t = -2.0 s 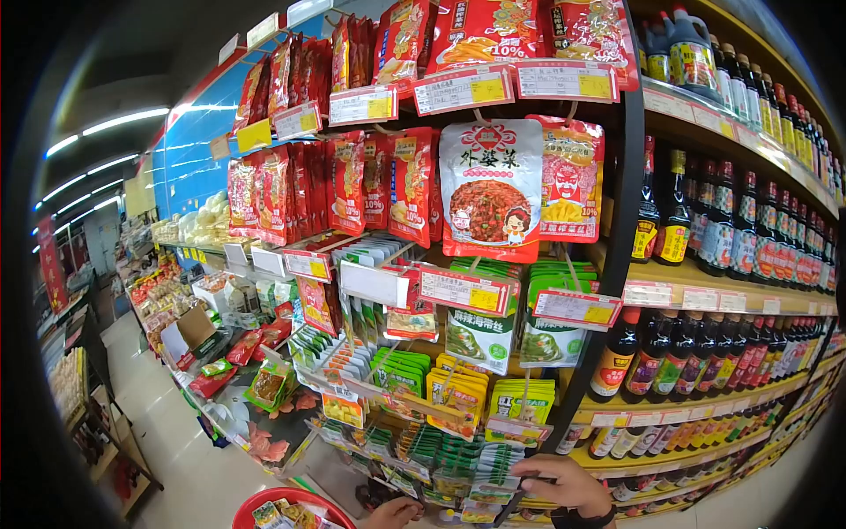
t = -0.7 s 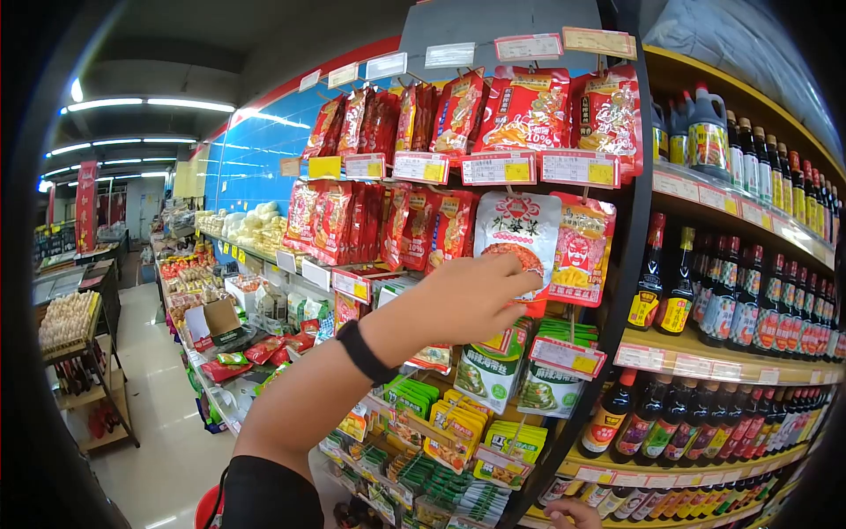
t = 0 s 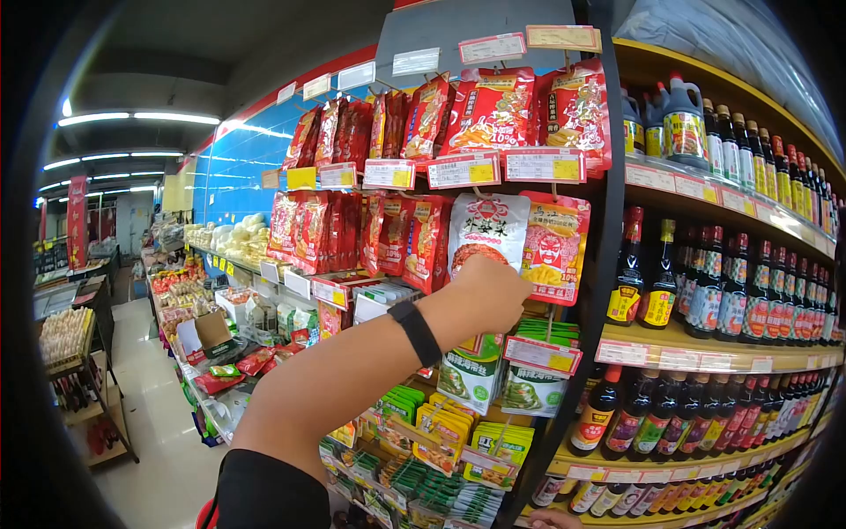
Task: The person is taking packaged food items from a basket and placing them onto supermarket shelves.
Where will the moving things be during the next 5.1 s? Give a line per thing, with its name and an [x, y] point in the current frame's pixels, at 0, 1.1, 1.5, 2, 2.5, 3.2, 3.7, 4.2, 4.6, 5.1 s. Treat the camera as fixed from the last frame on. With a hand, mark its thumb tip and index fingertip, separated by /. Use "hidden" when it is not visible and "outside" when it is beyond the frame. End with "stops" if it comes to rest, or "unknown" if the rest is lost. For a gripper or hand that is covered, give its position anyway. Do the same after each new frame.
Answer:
left hand: [520, 309]/[514, 294] [498, 304]/[501, 280] [538, 287]/[508, 288] [549, 280]/[528, 285] [444, 332]/[445, 321] [264, 518]/[264, 525] outside outside [265, 517]/[270, 519] [270, 363]/[275, 351]
right hand: [536, 524]/[534, 517] outside/[525, 521] outside/[526, 526] outside outside outside/[451, 528] outside outside outside/[337, 528] outside

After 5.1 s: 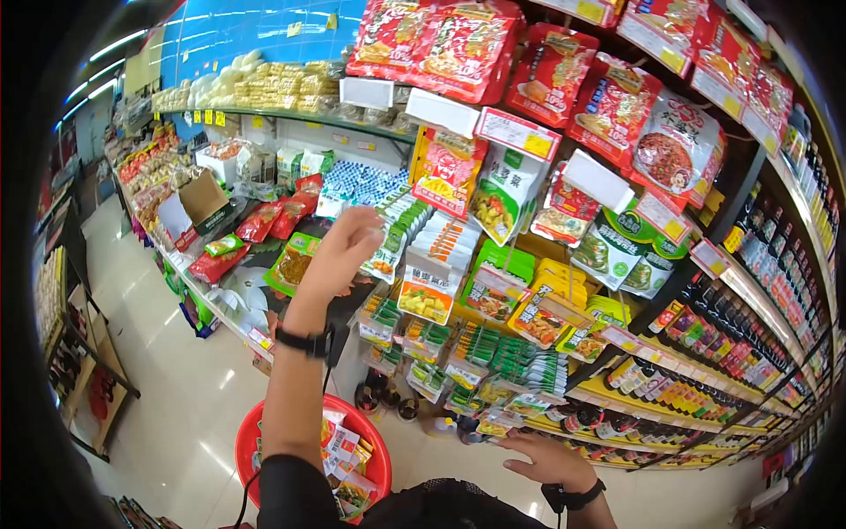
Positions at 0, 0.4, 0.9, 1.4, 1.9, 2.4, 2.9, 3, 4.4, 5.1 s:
red and yellow pickle packet: [709, 169] [709, 169] [709, 169] [709, 169] [709, 169] [708, 178] [683, 167] stops
left hand: [378, 236]/[375, 214] [459, 169]/[442, 147] [449, 172]/[449, 163] [441, 177]/[425, 158] [627, 264]/[621, 239] [726, 194]/[735, 181] [708, 174]/[713, 149] [705, 172]/[708, 148] [696, 171]/[690, 151] [701, 171]/[692, 154]
right hand: [507, 466]/[503, 444] [550, 478]/[548, 460] [559, 464]/[559, 453] [759, 263]/[768, 234] [737, 261]/[742, 244] [729, 268]/[730, 265] stops

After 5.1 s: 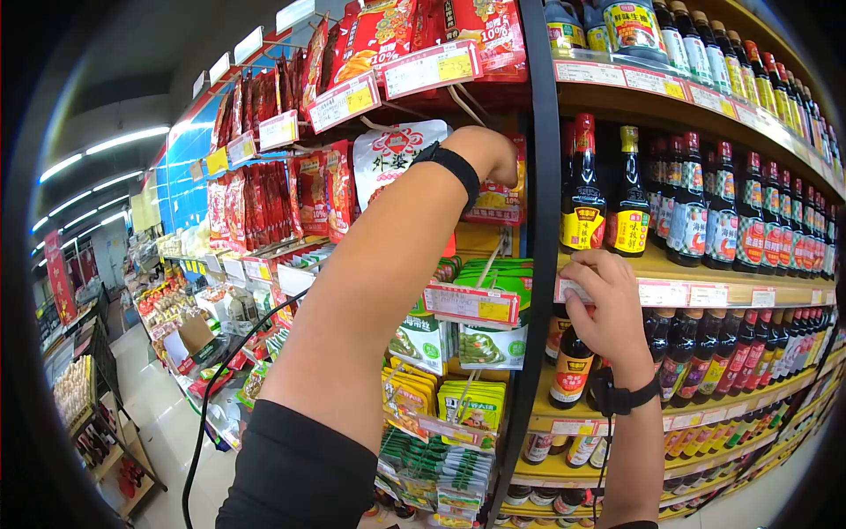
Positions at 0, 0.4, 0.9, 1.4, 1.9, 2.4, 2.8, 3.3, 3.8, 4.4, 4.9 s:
red and yellow pickle packet: [502, 192] [494, 196] [485, 186] [485, 186] hidden hidden hidden hidden hidden hidden hidden
bunch of red and yellow pickle packets: hidden hidden [277, 303] [277, 303] [273, 302] [264, 305] [254, 306] [208, 311] [181, 344] outside [245, 496]
left hand: [505, 180]/[496, 167] [510, 196]/[504, 171] [225, 274]/[246, 243] [208, 327]/[213, 316] [278, 302]/[268, 276] [267, 301]/[275, 287] [260, 300]/[264, 281] [218, 302]/[227, 286] [190, 347]/[197, 328] outside/[277, 524] [228, 427]/[237, 431]
right hand: [579, 293]/[575, 276] [576, 294]/[570, 274] [573, 294]/[567, 274] [578, 291]/[569, 267] [559, 292]/[577, 270] [561, 282]/[572, 269] [557, 283]/[566, 270] [550, 281]/[569, 269] [572, 278]/[587, 267] [574, 282]/[583, 263] [560, 279]/[562, 271]

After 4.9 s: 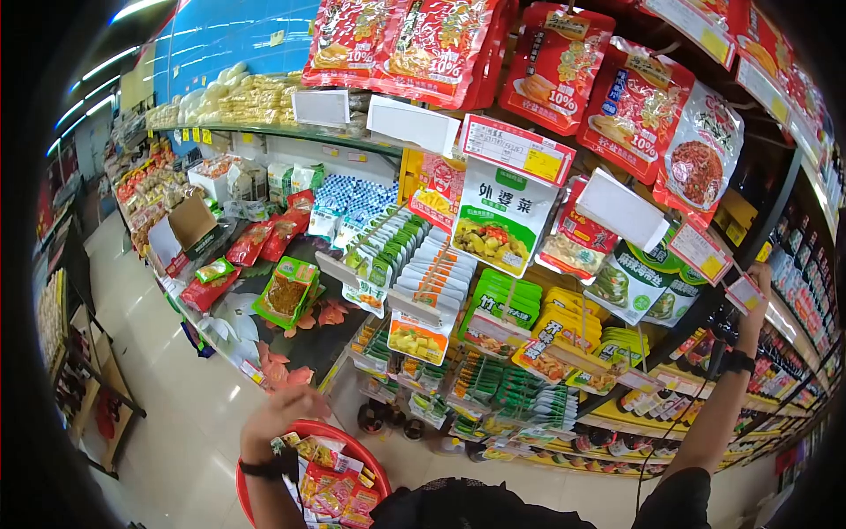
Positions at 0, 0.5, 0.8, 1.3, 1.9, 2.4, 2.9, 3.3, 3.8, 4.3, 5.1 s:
bunch of red and yellow pickle packets: [439, 189] [437, 193] [433, 194] [431, 194] [397, 200] [364, 203] [303, 281] [298, 454] [314, 485] stops
left hand: [312, 401]/[322, 401] [451, 174]/[448, 155] [439, 161]/[441, 158] [446, 183]/[443, 158] [403, 174]/[393, 141] [365, 180]/[371, 138] [296, 274]/[297, 224] [295, 450]/[282, 425] [273, 442]/[273, 437] [357, 234]/[358, 214] [461, 164]/[453, 165]
right hand: [746, 279]/[749, 275] [747, 277]/[751, 275] [743, 279]/[749, 275] [746, 282]/[752, 267] [744, 280]/[749, 276] [743, 281]/[749, 276] [746, 282]/[750, 274] [741, 284]/[745, 276] [758, 291]/[762, 281] [749, 331]/[761, 307] [736, 388]/[747, 367]

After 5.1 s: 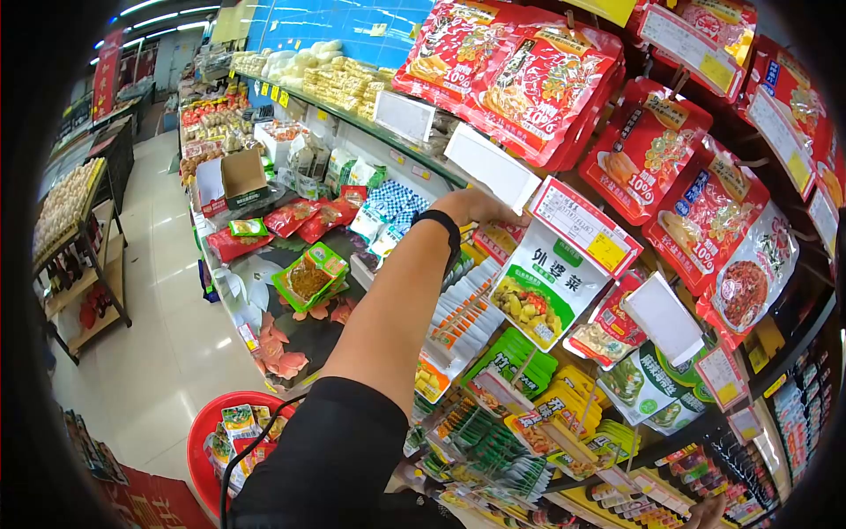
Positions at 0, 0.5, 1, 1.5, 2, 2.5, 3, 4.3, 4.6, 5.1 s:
stack of red and yellow pickle packets: [496, 238] [492, 235] [457, 215] [418, 214] [371, 214] [242, 395] [260, 486] [287, 495] [289, 498] [389, 495]
left hand: [523, 219]/[514, 215] [515, 216]/[519, 213] [467, 205]/[485, 187] [426, 187]/[437, 183] [375, 188]/[401, 184] [229, 390]/[234, 362] [259, 483]/[253, 472] [307, 516]/[304, 507] [309, 507]/[300, 504] [366, 510]/[371, 505]
right hand: [705, 510]/[723, 492] [702, 496]/[717, 481] [697, 486]/[709, 468] [686, 492]/[696, 474] [671, 486]/[682, 471] [642, 497]/[646, 488] [522, 521]/[528, 497] [485, 522]/[481, 505] outside/[526, 523] outside/[520, 525]

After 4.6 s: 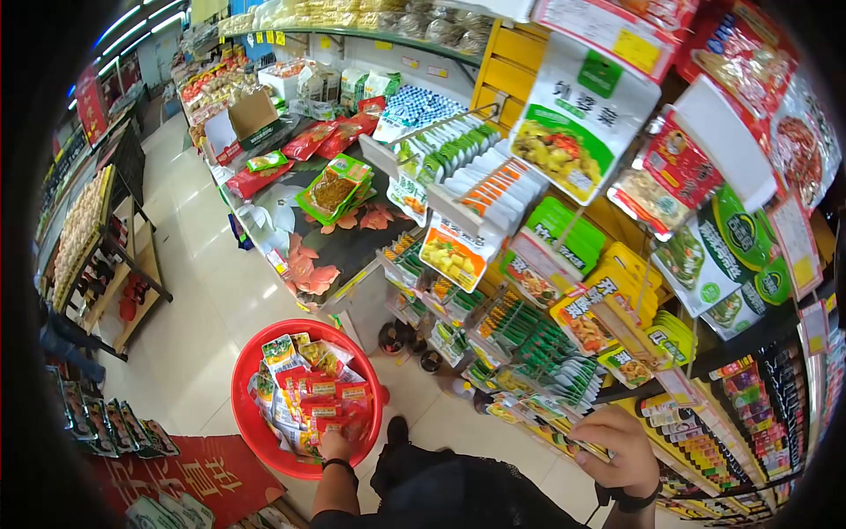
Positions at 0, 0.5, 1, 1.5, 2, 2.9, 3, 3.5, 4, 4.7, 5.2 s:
stack of red and yellow pickle packets: [330, 426] [419, 404] [600, 455] [616, 465] [591, 470] [605, 456] [603, 454] [602, 452] [605, 440] [594, 425] [515, 407]
left hand: [351, 433]/[343, 432] [395, 425]/[402, 419] [577, 469]/[585, 439] [600, 482]/[603, 449] [568, 481]/[574, 451] [575, 473]/[574, 460] [576, 471]/[574, 458] [579, 464]/[575, 450] [586, 454]/[584, 436] [573, 437]/[576, 421] [496, 421]/[501, 404]
right hand: [576, 457]/[575, 438] [567, 474]/[568, 441] [603, 486]/[613, 457] [617, 495]/[623, 475] [610, 493]/[616, 483] [629, 470]/[633, 461] [626, 470]/[629, 461] [624, 481]/[625, 473] [620, 462]/[621, 457] [599, 464]/[609, 448] [536, 437]/[542, 426]

